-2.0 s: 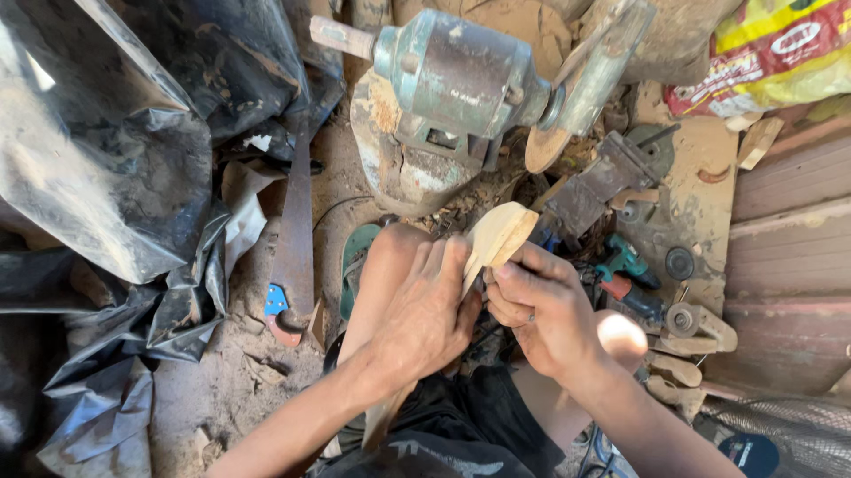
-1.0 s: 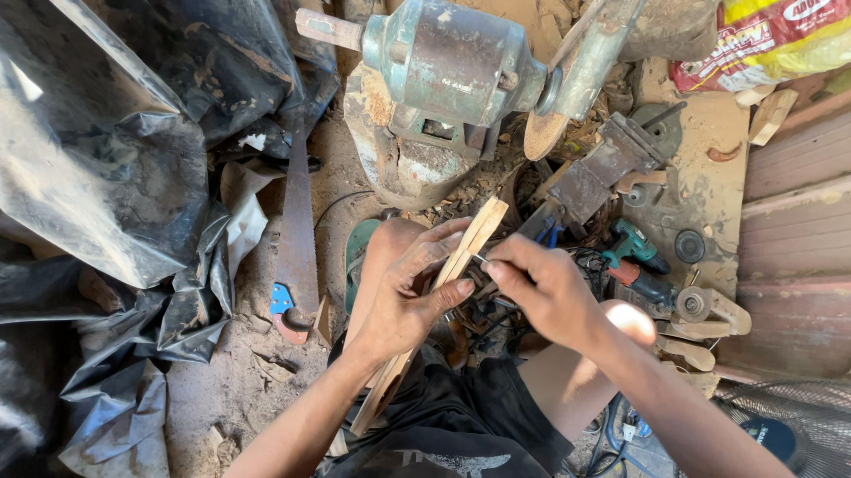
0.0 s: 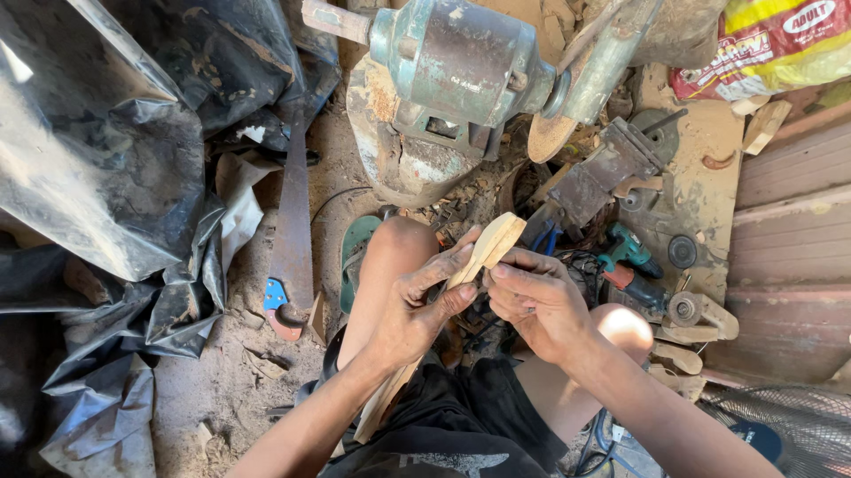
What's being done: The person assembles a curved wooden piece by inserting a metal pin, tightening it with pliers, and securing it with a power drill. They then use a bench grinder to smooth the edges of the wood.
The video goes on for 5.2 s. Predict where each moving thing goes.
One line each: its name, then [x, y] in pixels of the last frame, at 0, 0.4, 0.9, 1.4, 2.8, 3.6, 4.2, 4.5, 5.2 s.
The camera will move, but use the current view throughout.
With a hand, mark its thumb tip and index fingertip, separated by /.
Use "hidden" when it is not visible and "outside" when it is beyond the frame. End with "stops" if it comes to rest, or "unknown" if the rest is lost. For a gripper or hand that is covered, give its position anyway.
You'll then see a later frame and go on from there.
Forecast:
curved wooden sheath: [436, 316] [437, 320] [449, 315] [452, 312] [455, 274] [384, 257] [368, 270] stops
thin metal pin: hidden hidden hidden hidden hidden [337, 294] [357, 284] [360, 281] [368, 278]
blue-handled pliers: [549, 239] [549, 239] hidden hidden [555, 236] [470, 274] [396, 312] [398, 310] [402, 307]
left hand: [473, 293]/[478, 247] [474, 295]/[479, 252] [482, 306]/[485, 271] [491, 303]/[490, 263] [430, 313]/[429, 280] [337, 285]/[343, 289] [334, 276]/[328, 270] [333, 275]/[331, 271] [343, 290]/[362, 275]
right hand: [496, 276]/[488, 276] [498, 276]/[491, 265] [504, 284]/[504, 275] [519, 275]/[506, 274] [543, 224]/[567, 216] [462, 294]/[476, 280] [412, 338]/[415, 319] [418, 338]/[417, 317] [424, 330]/[422, 314]

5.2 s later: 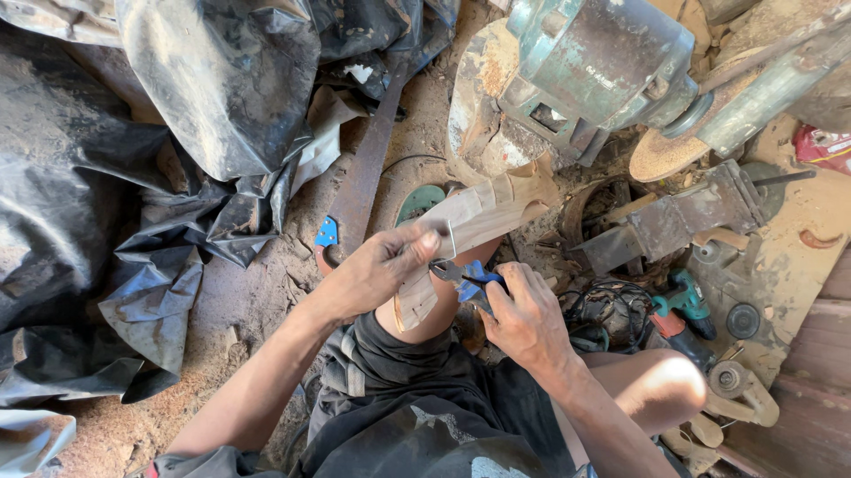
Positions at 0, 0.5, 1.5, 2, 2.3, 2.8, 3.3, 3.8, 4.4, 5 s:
curved wooden sheath: [463, 228] [469, 226] [487, 210] [492, 213] [487, 217] [486, 227] [447, 216] [421, 272] [443, 297] [460, 297]
thin metal pin: [452, 242] [441, 241] [441, 222] [438, 211] [447, 214] [467, 210] [487, 205] [475, 235] [492, 208] [530, 229]
blue-handled pliers: [469, 280] [466, 282] [577, 264] [621, 257] stops
left hand: [432, 244]/[448, 237] [433, 271]/[444, 277] [433, 250]/[437, 259] [435, 242]/[437, 254] [438, 246]/[441, 255] [455, 280]/[465, 271] [395, 197]/[399, 176] [408, 179]/[416, 154] [471, 219]/[470, 177] [503, 246]/[507, 201]
right hand: [485, 309]/[492, 292] [489, 304]/[493, 293] [609, 259]/[606, 257] unknown

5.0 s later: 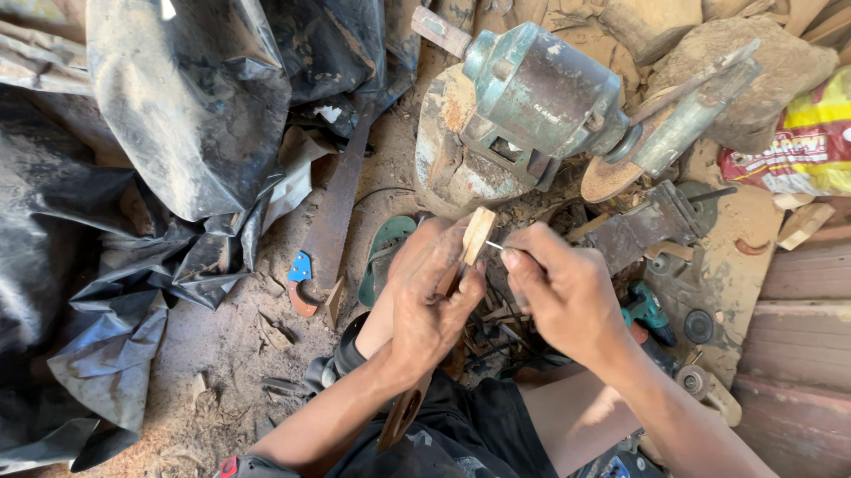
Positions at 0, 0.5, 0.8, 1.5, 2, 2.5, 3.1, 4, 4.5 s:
curved wooden sheath: [439, 312] [448, 340] [453, 344] [461, 343] [469, 343] [471, 346] [470, 342] [472, 349] [466, 348]
thin metal pin: [496, 246] [525, 274] [526, 274] [530, 281] [529, 283] [534, 281] [546, 280] [551, 287] [542, 284]
left hand: [474, 263]/[474, 222] [486, 280]/[504, 244] [496, 280]/[514, 256] [503, 283]/[518, 278] [503, 284]/[524, 258] [509, 285]/[528, 260] [514, 278]/[530, 261] [517, 285]/[535, 272] [506, 281]/[525, 263]
right hand: [508, 256]/[506, 251] [546, 282]/[524, 295] [567, 306]/[557, 271] [540, 301]/[544, 294] [537, 302]/[540, 298] [548, 301]/[544, 296] [568, 288]/[546, 309] [581, 312]/[592, 299] [556, 298]/[572, 302]

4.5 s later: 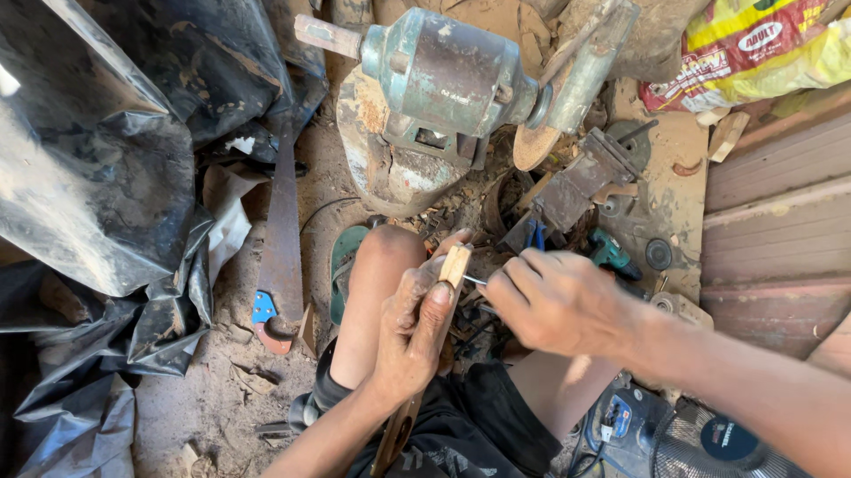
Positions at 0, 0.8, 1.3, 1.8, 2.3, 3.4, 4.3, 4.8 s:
curved wooden sheath: [419, 365] [430, 363] [428, 366] [430, 352] [435, 316] [472, 297] [455, 315] [452, 321]
thin metal pin: [476, 280] [482, 284] [485, 287] [475, 244] [469, 220] [522, 223] [509, 237] [513, 240]
blue-handled pliers: [536, 234] [536, 234] [536, 234] [536, 234] [536, 234] [544, 218] [522, 237] [519, 241]
left hand: [441, 286]/[458, 262] [458, 288]/[472, 264] [453, 296]/[472, 266] [497, 298]/[463, 247] [463, 227]/[464, 214] [510, 221]/[511, 211] [494, 235]/[498, 223] [496, 248]/[497, 234]
right hand: [492, 292]/[510, 290] [491, 298]/[490, 308] [499, 299]/[487, 303] [502, 266]/[490, 256] [535, 252]/[542, 241] [541, 250]/[552, 239] [526, 262]/[537, 256] [522, 261]/[531, 259]

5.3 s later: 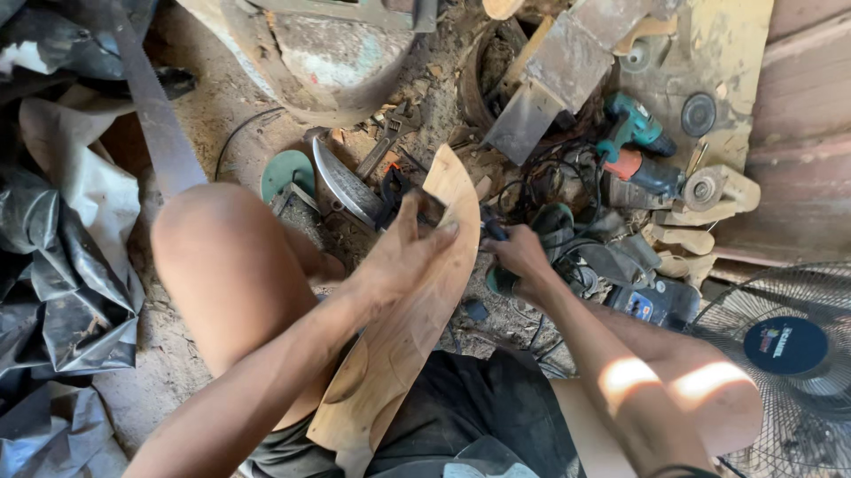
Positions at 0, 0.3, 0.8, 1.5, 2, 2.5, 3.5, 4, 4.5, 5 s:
curved wooden sheath: [406, 316] [397, 271] [439, 214] [386, 186] [402, 188] [446, 134] [456, 137] [468, 145] [466, 147] [472, 142]
blue-handled pliers: [492, 226] [461, 252] [460, 258] [460, 266] stops
metal hammer: hidden hidden hidden hidden hidden hidden [612, 302] [629, 72] [588, 71] [590, 63]
left hand: [454, 221]/[434, 203] [461, 172]/[461, 181] [518, 168]/[509, 165] [487, 140]/[472, 137] [493, 132]/[482, 137] [541, 61]/[526, 71] [538, 69]/[519, 81] [540, 70]/[523, 89] [538, 80]/[530, 82] [541, 74]/[529, 80]
right hand: [480, 240]/[487, 247] [450, 253]/[470, 239] [426, 204]/[439, 187] [455, 203]/[462, 202] [457, 208]/[454, 214] [502, 217]/[497, 217] [584, 280]/[560, 262] [622, 75]/[615, 76] [580, 68]/[588, 64] [582, 62]/[588, 67]

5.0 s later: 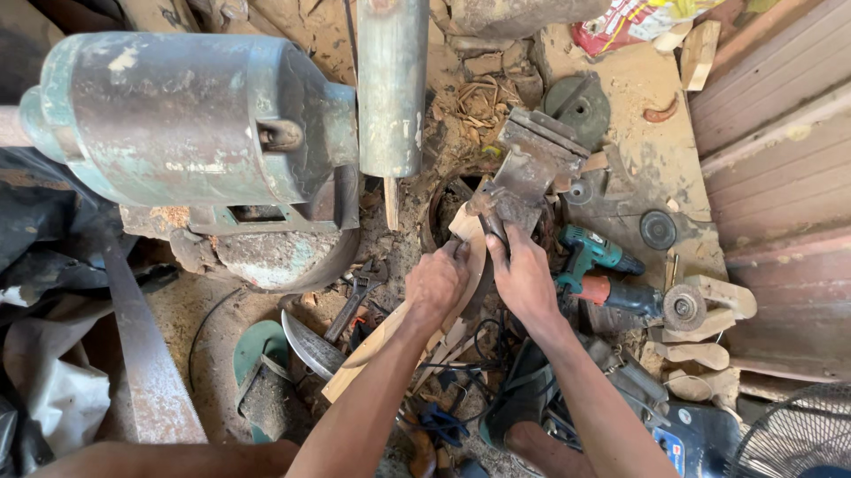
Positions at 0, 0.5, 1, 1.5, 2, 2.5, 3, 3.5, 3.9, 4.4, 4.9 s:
curved wooden sheath: [412, 312] [410, 312] [399, 307] [395, 310] [401, 311] [402, 310] [404, 312] [378, 349] [369, 391] [402, 407] [322, 355]
metal hammer: [500, 236] [496, 234] [503, 239] [488, 238] [513, 229] [495, 236] [514, 239] [543, 292] [556, 339] [566, 321] [505, 341]
left hand: [463, 246]/[459, 247] [465, 243]/[460, 245] [462, 240]/[457, 254] [458, 238]/[450, 246] [458, 246]/[456, 258] [459, 241]/[456, 248] [461, 243]/[457, 252] [453, 332]/[458, 308] [450, 372]/[472, 343] [483, 358]/[475, 303] [468, 322]/[454, 323]
right hand: [490, 238]/[501, 238] [487, 240]/[499, 220] [493, 246]/[505, 221] [485, 238]/[491, 213] [502, 228]/[498, 236] [491, 235]/[496, 225] [509, 239]/[508, 229] [531, 299]/[533, 272] [534, 363]/[547, 313] [554, 311]/[558, 308] [495, 343]/[506, 322]

